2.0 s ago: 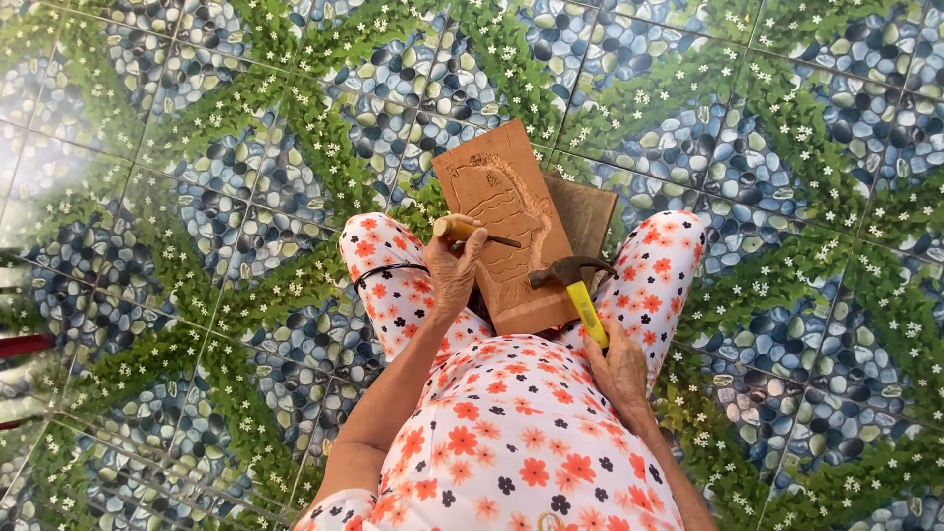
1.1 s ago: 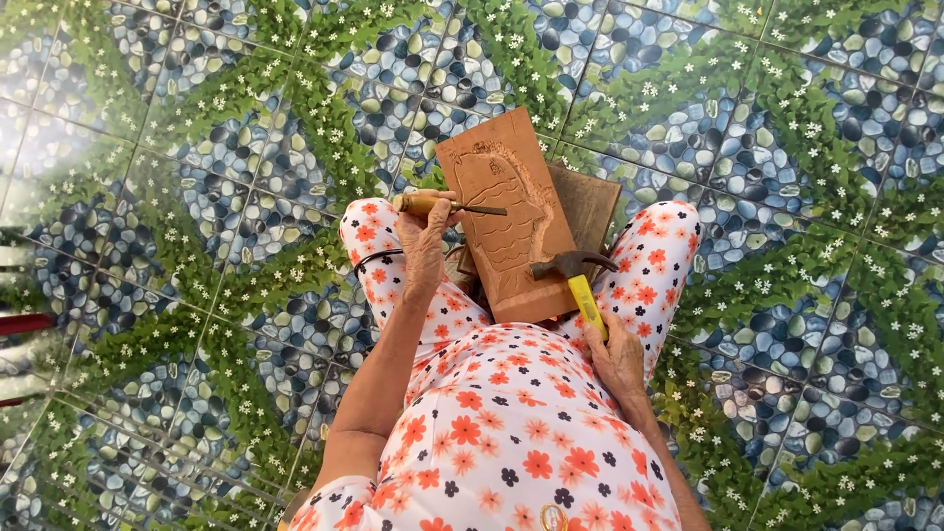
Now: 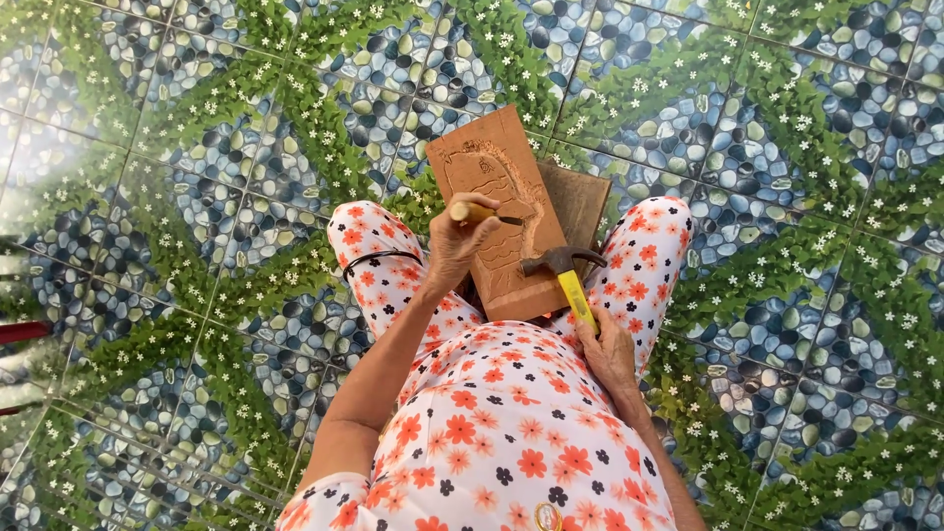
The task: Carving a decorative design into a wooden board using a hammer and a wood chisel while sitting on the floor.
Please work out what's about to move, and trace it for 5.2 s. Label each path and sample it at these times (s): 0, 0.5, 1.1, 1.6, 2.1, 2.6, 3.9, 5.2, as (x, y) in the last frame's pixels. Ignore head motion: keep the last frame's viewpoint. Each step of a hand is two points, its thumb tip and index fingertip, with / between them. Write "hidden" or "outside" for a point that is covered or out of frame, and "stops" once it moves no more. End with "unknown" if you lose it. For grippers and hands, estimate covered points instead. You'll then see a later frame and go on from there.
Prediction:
wood chisel with wooden handle: (485, 215) (540, 214) (550, 213) (551, 214) (541, 213) (535, 207) (530, 213) (528, 213)
claw hammer with yellow and black handle: (581, 305) (580, 306) (580, 306) (580, 305) (600, 304) (626, 267) (630, 261) (616, 261)
left hand: (499, 216)/(491, 209) (561, 227)/(557, 205) (571, 230)/(564, 210) (569, 232)/(565, 210) (565, 229)/(556, 206) (561, 219)/(552, 202) (559, 223)/(546, 206) (551, 223)/(540, 214)
right hand: (581, 322)/(583, 311) (578, 320)/(579, 311) (579, 320)/(582, 312) (580, 320)/(583, 313) (590, 324)/(596, 314) (625, 284)/(638, 260) (628, 277)/(634, 245) (609, 276)/(613, 237)

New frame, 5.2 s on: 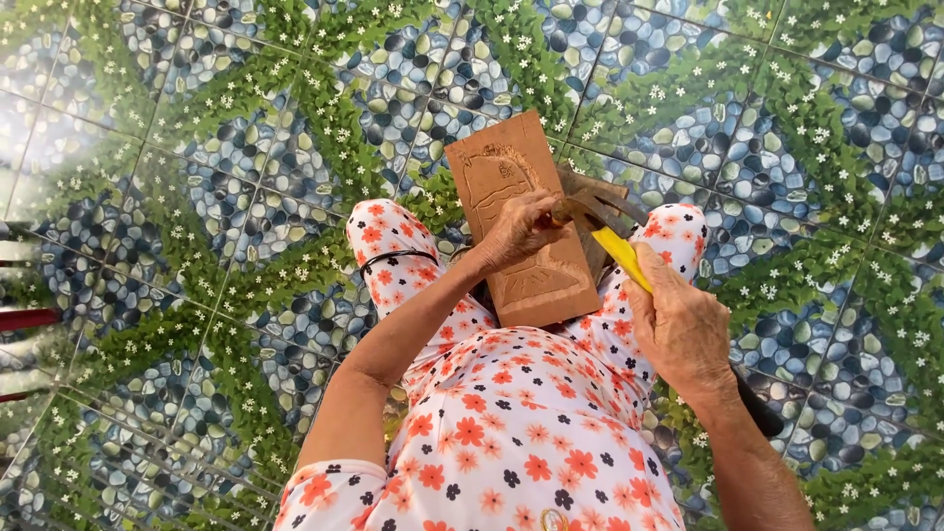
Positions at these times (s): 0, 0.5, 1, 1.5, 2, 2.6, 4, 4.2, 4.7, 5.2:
claw hammer with yellow and black handle: (639, 271) (654, 285) (652, 266) (646, 268) (682, 280) (700, 278) (648, 273) (667, 266) stops
right hand: (631, 287)/(635, 248) (650, 293)/(657, 263) (647, 285)/(653, 249) (644, 284)/(650, 250) (677, 283)/(684, 260) (682, 292)/(697, 269) (635, 277)/(643, 244) (658, 270)/(667, 243) stops

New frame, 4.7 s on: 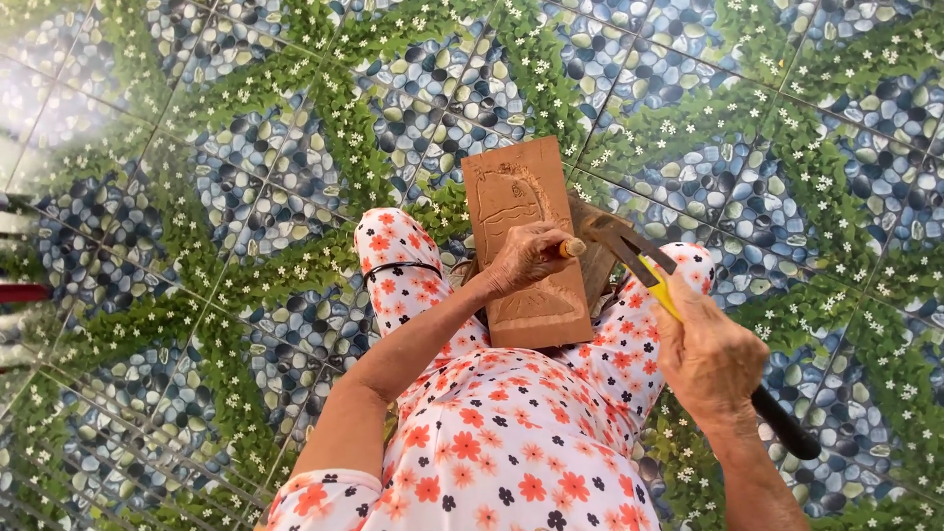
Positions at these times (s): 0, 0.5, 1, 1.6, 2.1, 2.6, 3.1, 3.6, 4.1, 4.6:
wood chisel with wooden handle: (555, 251) (554, 248) (552, 250) (550, 254) (538, 247) (516, 250) (557, 249) stops
claw hammer with yellow and black handle: (668, 298) (667, 299) (661, 303) (670, 306) (677, 314) (663, 313) (686, 327) (716, 325) (698, 325) (702, 326)
left hand: (577, 258)/(575, 244) (575, 252)/(575, 238) (574, 255)/(571, 247) (574, 259)/(568, 244) (560, 251)/(558, 240) (530, 253)/(532, 249) (575, 256)/(572, 242) stops
right hand: (661, 307)/(671, 282) (659, 305)/(674, 275) (647, 315)/(662, 284) (661, 305)/(667, 277) (664, 326)/(676, 298) (649, 324)/(664, 300) (662, 328)/(679, 303) (694, 331)/(722, 307) (678, 329)/(697, 303) (678, 332)/(701, 318)

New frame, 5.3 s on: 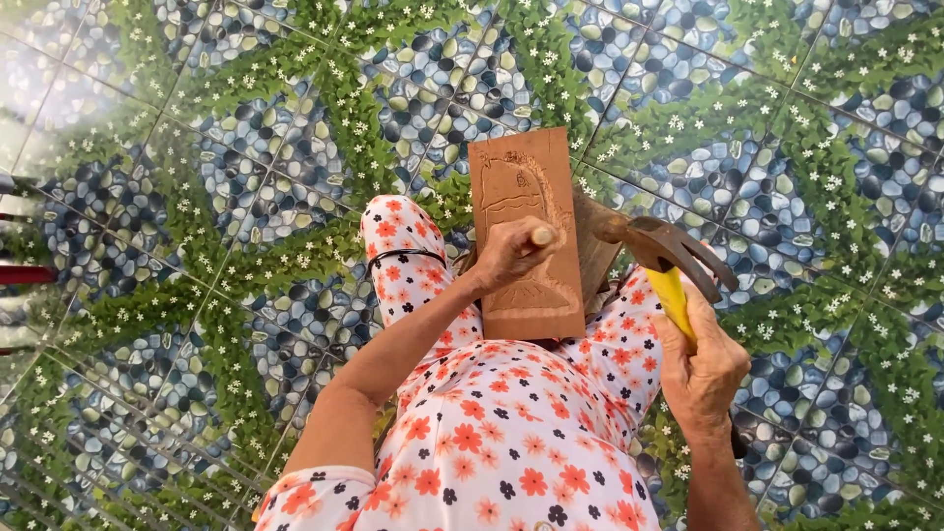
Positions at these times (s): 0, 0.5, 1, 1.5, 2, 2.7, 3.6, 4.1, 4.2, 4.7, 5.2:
wood chisel with wooden handle: (537, 240) (506, 242) (558, 240) (562, 242) (556, 239) (555, 245) stops
claw hammer with yellow and black handle: (677, 305) (652, 303) (697, 324) (703, 315) (695, 315) (648, 313) (684, 329) (694, 327) (667, 318) (672, 309) (681, 320)
left hand: (559, 244)/(550, 230) (510, 244)/(512, 237) (575, 247)/(568, 237) (576, 253)/(575, 240) (570, 251)/(569, 238) (572, 257)/(560, 253) (581, 239)/(577, 243) (593, 259)/(561, 256) (588, 262)/(579, 260) (595, 262)/(577, 260) (595, 257)/(571, 259)
right hand: (659, 318)/(690, 284) (638, 315)/(664, 280) (674, 326)/(695, 297) (688, 326)/(701, 315) (673, 325)/(693, 309) (638, 318)/(646, 294) (669, 333)/(681, 307) (684, 332)/(702, 301) (656, 324)/(661, 311) (662, 323)/(676, 301) (667, 329)/(676, 306)

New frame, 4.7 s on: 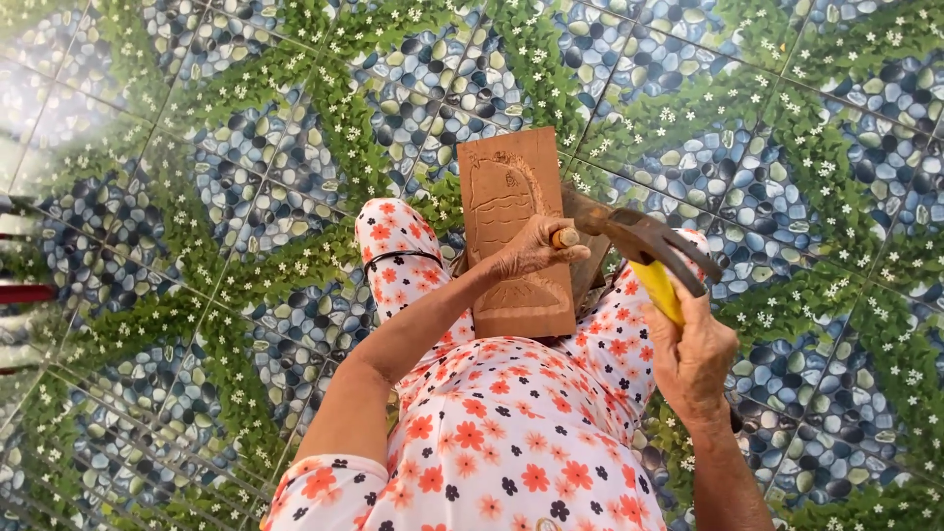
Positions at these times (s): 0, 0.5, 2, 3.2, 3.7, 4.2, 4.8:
wood chisel with wooden handle: (556, 239) (554, 238) (555, 234) (534, 219) (539, 228) (550, 237) (550, 240)
claw hammer with yellow and black handle: (665, 295) (674, 306) (646, 299) (657, 295) (651, 303) (657, 306) (660, 300)
left hand: (588, 253)/(570, 252) (588, 247)/(564, 251) (587, 231)/(566, 235) (575, 223)/(554, 233) (577, 235)/(554, 244) (581, 245)/(561, 251) (585, 251)/(565, 257)
right hand: (655, 310)/(669, 287) (661, 315)/(669, 293) (626, 294)/(635, 281) (643, 301)/(653, 284) (635, 308)/(646, 292) (643, 312)/(655, 296) (646, 301)/(654, 288)

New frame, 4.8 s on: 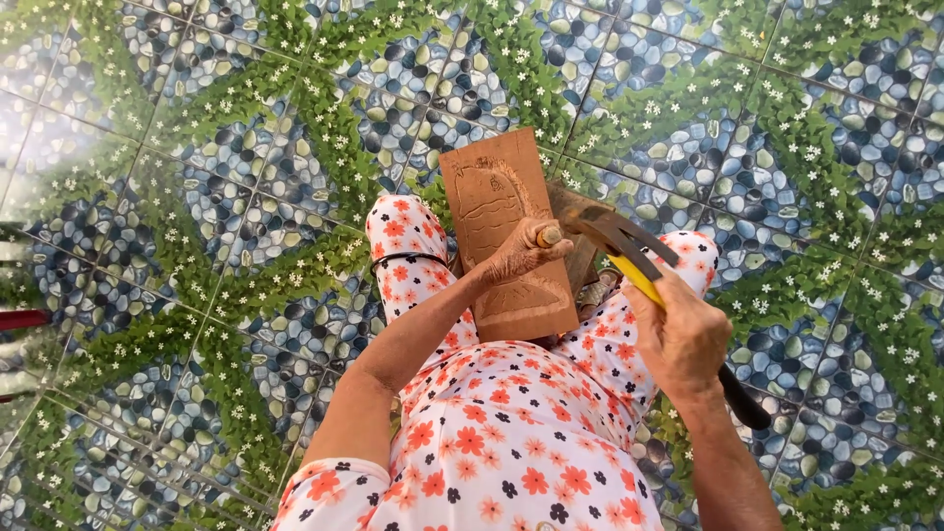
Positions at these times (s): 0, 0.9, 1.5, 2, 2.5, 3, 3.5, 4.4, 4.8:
wood chisel with wooden handle: (540, 237) (540, 235) (538, 233) (542, 233) (540, 231) (539, 230) (538, 231) (544, 233) (523, 218)
left hand: (575, 247)/(556, 254) (574, 239)/(550, 248) (573, 244)/(561, 244) (577, 243)/(550, 249) (586, 231)/(556, 240) (555, 238)/(543, 242) (571, 245)/(573, 234) (577, 243)/(570, 241) (560, 219)/(541, 233)
right hand: (638, 293)/(645, 280) (638, 287)/(652, 284) (622, 291)/(632, 270) (637, 281)/(643, 264) (620, 292)/(627, 283) (622, 280)/(627, 268) (614, 286)/(627, 269) (642, 291)/(654, 275) (639, 296)/(642, 290)

